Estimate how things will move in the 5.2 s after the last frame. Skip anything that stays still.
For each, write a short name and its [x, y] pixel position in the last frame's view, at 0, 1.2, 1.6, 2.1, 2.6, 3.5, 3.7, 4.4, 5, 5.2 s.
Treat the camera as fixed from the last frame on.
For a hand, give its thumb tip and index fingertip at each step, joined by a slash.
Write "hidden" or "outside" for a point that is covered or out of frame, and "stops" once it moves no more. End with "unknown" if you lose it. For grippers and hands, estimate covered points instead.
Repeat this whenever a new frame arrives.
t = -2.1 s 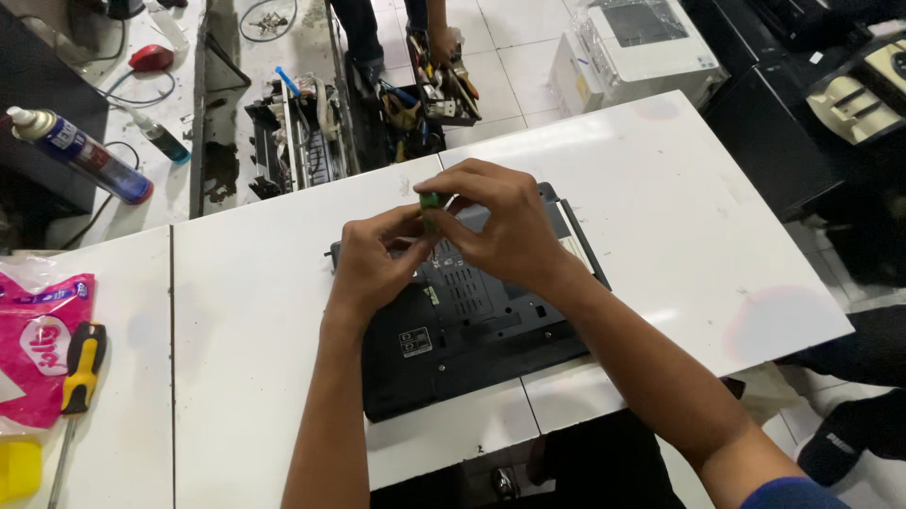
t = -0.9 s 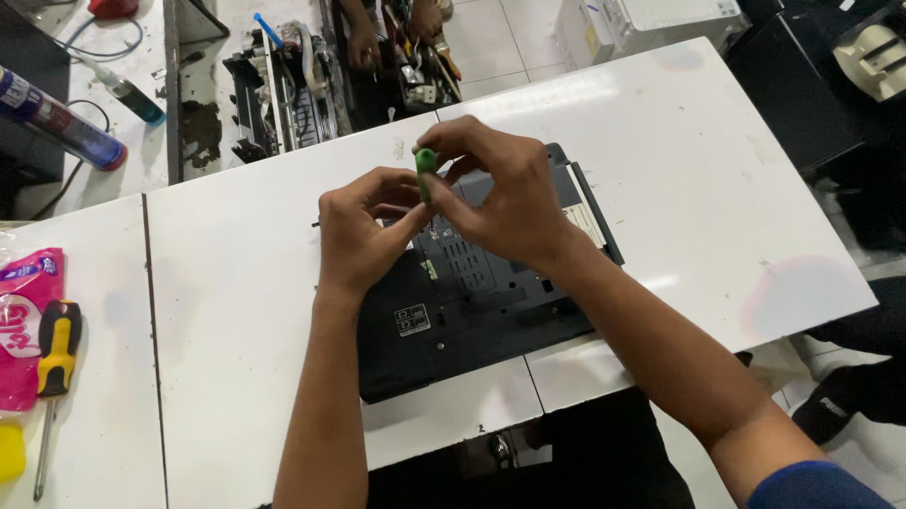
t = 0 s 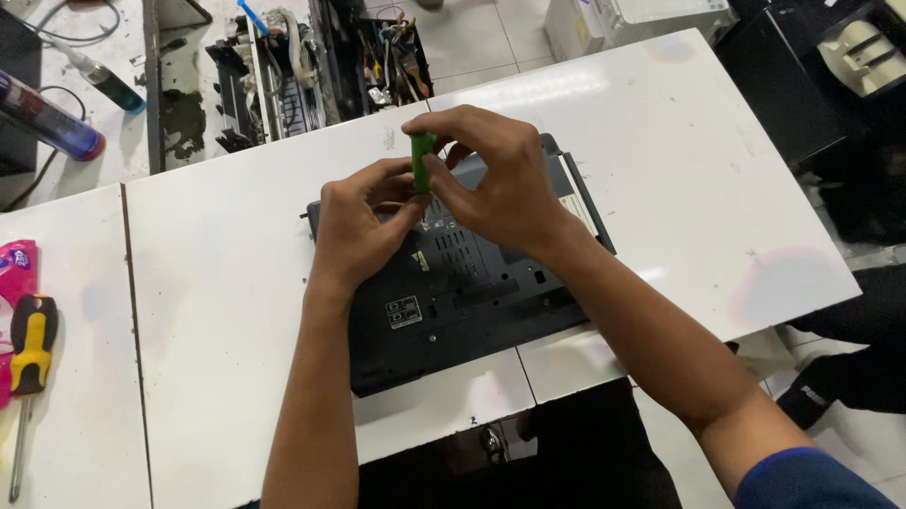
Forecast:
left hand: [437, 194]/[427, 161] [445, 196]/[434, 175] [450, 187]/[431, 167] [454, 189]/[441, 166] [451, 189]/[449, 164] [452, 191]/[443, 167] [444, 191]/[424, 165] [440, 199]/[432, 172] stops
right hand: [422, 155]/[407, 124] [414, 170]/[411, 144] [432, 168]/[423, 145] [414, 173]/[396, 143] [431, 157]/[416, 129] [426, 162]/[415, 125] [421, 168]/[412, 139] [418, 168]/[401, 126] stops

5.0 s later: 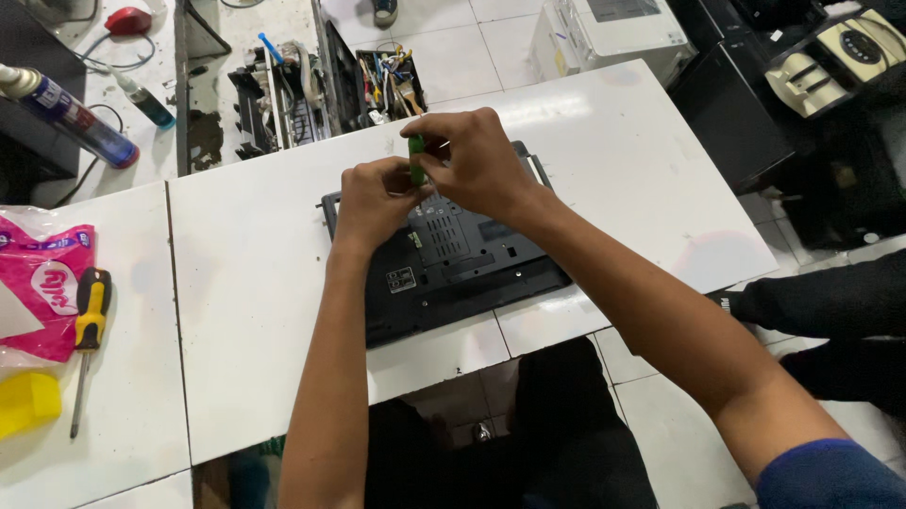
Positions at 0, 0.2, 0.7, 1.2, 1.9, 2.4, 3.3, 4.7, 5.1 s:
right hand: [415, 156]/[402, 129] [415, 157]/[403, 129] [407, 156]/[399, 132] [409, 159]/[392, 123] [410, 152]/[405, 122] [407, 154]/[398, 128] [395, 161]/[396, 142] [407, 161]/[398, 145] [414, 156]/[407, 132]

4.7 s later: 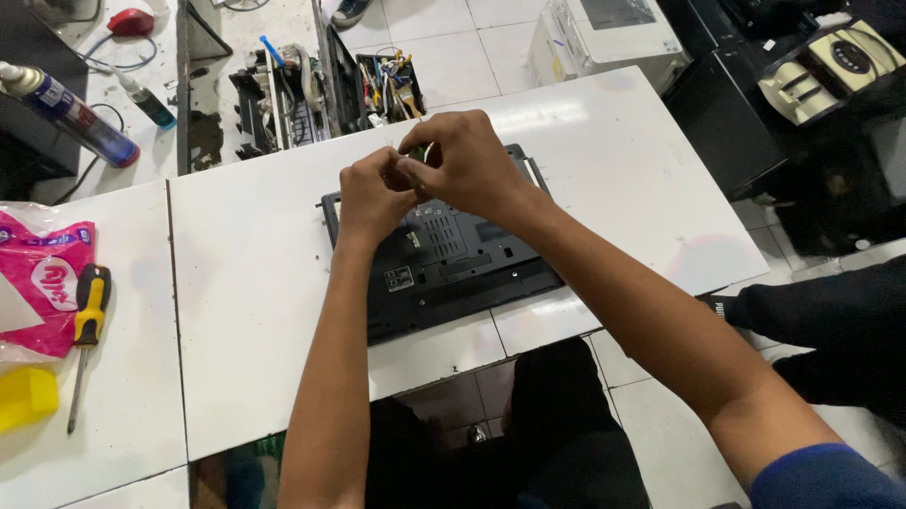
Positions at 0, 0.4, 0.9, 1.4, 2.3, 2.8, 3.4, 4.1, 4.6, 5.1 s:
left hand: [428, 182]/[413, 172] [435, 185]/[419, 172] [432, 186]/[425, 168] [431, 180]/[429, 160] [439, 176]/[419, 159] [432, 167]/[421, 157] [417, 184]/[420, 160] [419, 178]/[408, 161] [434, 183]/[417, 167] [423, 185]/[418, 176]
right hand: [405, 162]/[396, 146] [412, 157]/[405, 134] [418, 146]/[405, 135] [430, 134]/[406, 131] [413, 149]/[404, 134] [407, 156]/[396, 136] [399, 151]/[393, 138] [395, 155]/[395, 140] [408, 156]/[408, 129] [398, 158]/[390, 139]

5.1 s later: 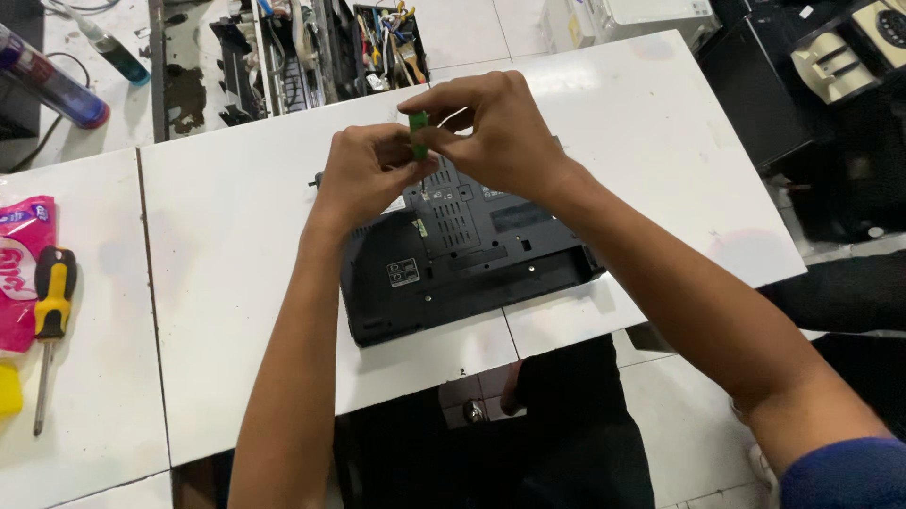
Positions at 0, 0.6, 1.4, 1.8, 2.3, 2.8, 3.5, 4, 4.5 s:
left hand: [436, 164]/[430, 154] [436, 164]/[436, 141] [440, 167]/[432, 151] [445, 155]/[434, 135] [429, 156]/[423, 144] [430, 162]/[426, 139] stops
right hand: [410, 134]/[400, 111] [428, 127]/[414, 108] [414, 135]/[406, 110] [417, 125]/[407, 99] [406, 135]/[396, 101] [418, 131]/[413, 93] stops

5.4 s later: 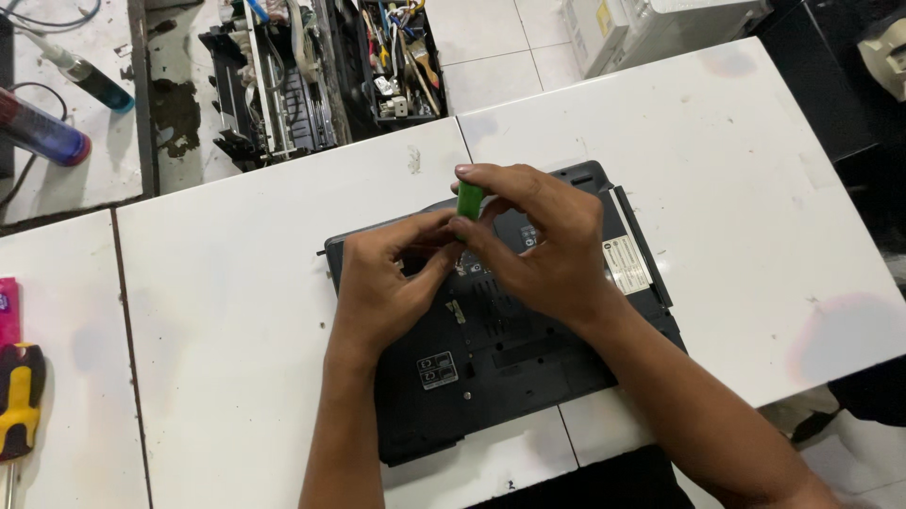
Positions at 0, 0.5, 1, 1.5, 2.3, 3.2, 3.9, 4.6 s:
left hand: [459, 246]/[462, 209] [464, 250]/[466, 210] [469, 249]/[460, 214] [453, 252]/[465, 216] [461, 252]/[467, 223] [475, 257]/[461, 214] [468, 251]/[471, 219] [469, 252]/[470, 225]
right hand: [452, 219]/[463, 172] [463, 212]/[465, 175] [456, 217]/[462, 171] [461, 216]/[470, 164] [461, 214]/[466, 162] [456, 221]/[464, 161] [473, 209]/[469, 153] [473, 213]/[464, 163]

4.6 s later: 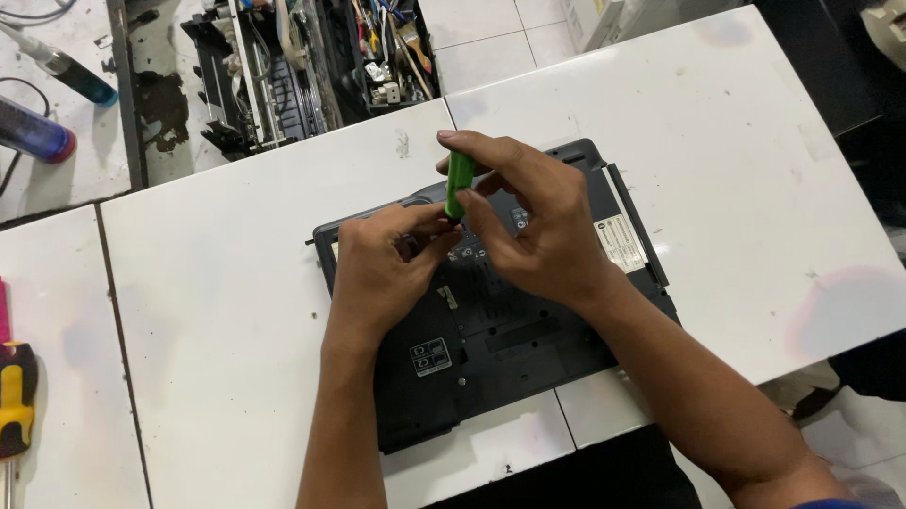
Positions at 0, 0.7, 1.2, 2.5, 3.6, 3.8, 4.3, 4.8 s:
green-handled screwdriver: [457, 194] [461, 181] [459, 187] [489, 210] [460, 193] [453, 196] [465, 190] [467, 202]
left hand: [459, 236]/[459, 207] [453, 230]/[457, 207] [453, 232]/[457, 206] [461, 242]/[455, 222] [464, 237]/[450, 226] [464, 237]/[453, 222] [460, 236]/[460, 223] [459, 239]/[450, 231]
right hand: [459, 194]/[446, 140] [462, 180]/[464, 108] [457, 187]/[456, 121] [441, 208]/[447, 167] [442, 210]/[480, 157] [446, 210]/[469, 160] [450, 195]/[452, 136] [435, 219]/[477, 167]

